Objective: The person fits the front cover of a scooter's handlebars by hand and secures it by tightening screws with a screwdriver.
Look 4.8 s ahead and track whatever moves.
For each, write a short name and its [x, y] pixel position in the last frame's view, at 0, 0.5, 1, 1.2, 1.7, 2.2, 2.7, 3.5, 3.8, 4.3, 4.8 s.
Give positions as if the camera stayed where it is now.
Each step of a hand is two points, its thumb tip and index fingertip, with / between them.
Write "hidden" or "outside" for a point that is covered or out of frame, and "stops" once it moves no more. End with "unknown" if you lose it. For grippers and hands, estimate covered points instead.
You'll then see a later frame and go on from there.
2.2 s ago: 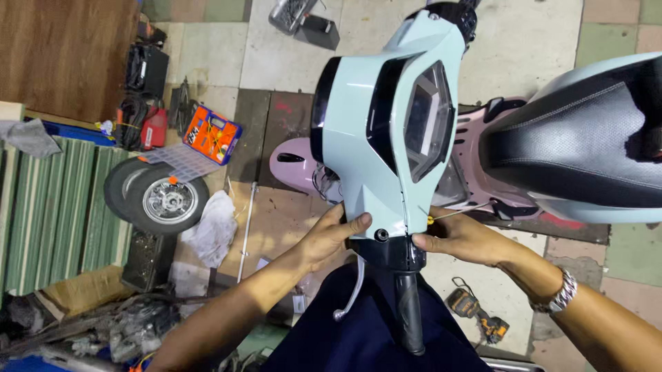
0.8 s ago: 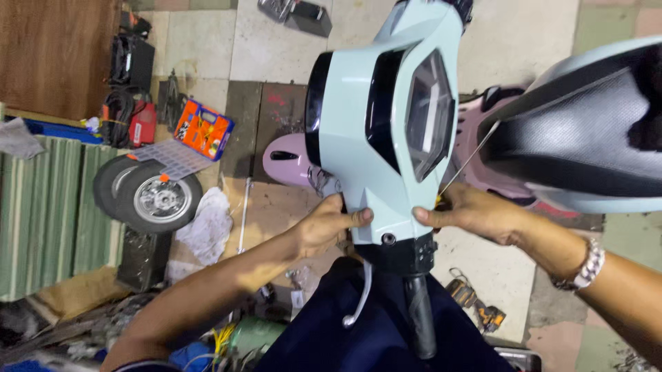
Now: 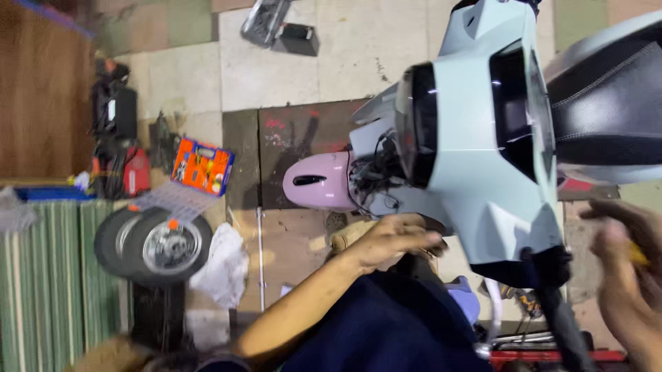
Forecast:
yellow-handled screwdriver: [635, 252] [376, 272] [351, 239] [342, 231] [301, 187] [328, 209] [368, 257] [334, 229] [333, 225] [341, 230] [345, 240]
light blue scooter handlebar cover: [484, 139] [470, 131] [455, 138] [456, 136] [448, 137] [448, 137] [448, 137] [448, 137] [448, 137] [435, 147] [438, 152]
left hand: [429, 238]/[437, 229] [376, 158]/[375, 117] [375, 175]/[365, 94] [373, 168]/[368, 94] [356, 166]/[370, 106] [332, 162]/[353, 133] [349, 178]/[365, 143] [360, 206]/[369, 196] [365, 177]/[377, 145] [368, 140]/[373, 81] [371, 185]/[369, 104]
right hand: [592, 233]/[589, 219] [344, 265]/[352, 264] [330, 241]/[324, 251] [323, 230]/[314, 240] [301, 179]/[286, 182] [302, 205]/[296, 212] [352, 265]/[348, 274] [306, 235]/[309, 238] [302, 234]/[305, 237] [308, 240]/[313, 244] [309, 251]/[315, 258]

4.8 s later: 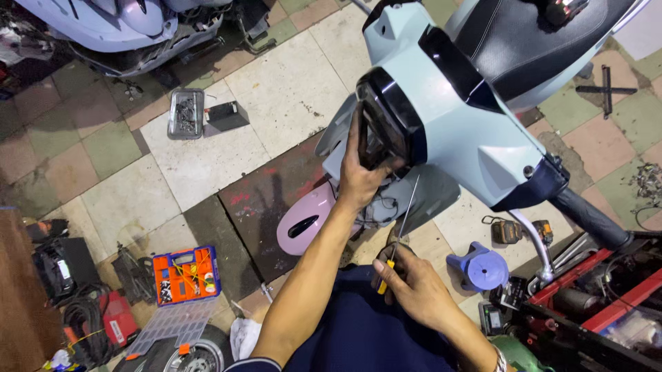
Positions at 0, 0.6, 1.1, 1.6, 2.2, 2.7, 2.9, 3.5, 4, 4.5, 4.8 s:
yellow-handled screwdriver: [399, 236] [408, 239] outside [579, 134] [552, 131] [567, 103] [580, 112] [585, 103] [578, 101] [587, 108] [589, 106]
light blue scooter handlebar cover: [448, 107] [457, 109] [443, 111] [462, 115] [498, 111] [505, 105] [500, 108] [495, 106] stops
left hand: [406, 166]/[360, 106] [417, 164]/[366, 111] [497, 194]/[478, 174] [520, 194]/[493, 182] [565, 188]/[517, 188] [563, 184]/[508, 185] [560, 186]/[507, 185] [554, 187]/[493, 187] [552, 188]/[498, 183] [553, 186]/[494, 181] [551, 184]/[494, 179]
right hand: [375, 265]/[381, 270] [389, 265]/[393, 268] [618, 220]/[605, 207] [587, 158]/[545, 145] [588, 162]/[554, 168] [588, 150]/[561, 123] [589, 156]/[591, 149] [586, 143]/[586, 140] [579, 140]/[581, 139] [591, 149]/[600, 147] [590, 147]/[603, 146]

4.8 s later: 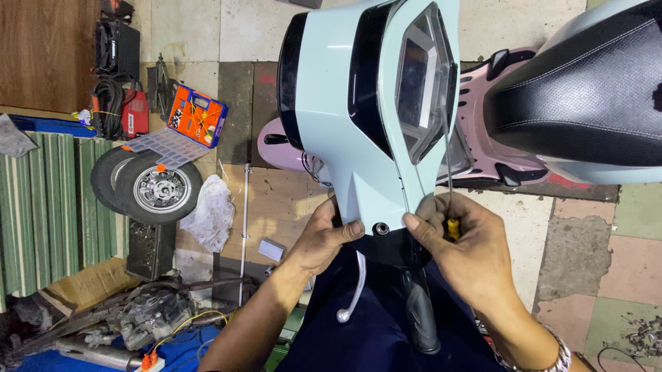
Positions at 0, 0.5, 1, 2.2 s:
yellow-handled screwdriver: [449, 181] [447, 177] [444, 164] [449, 217]
right hand: [407, 218]/[421, 227] [405, 211]/[418, 219] [405, 203]/[431, 211] [408, 258]/[438, 257]

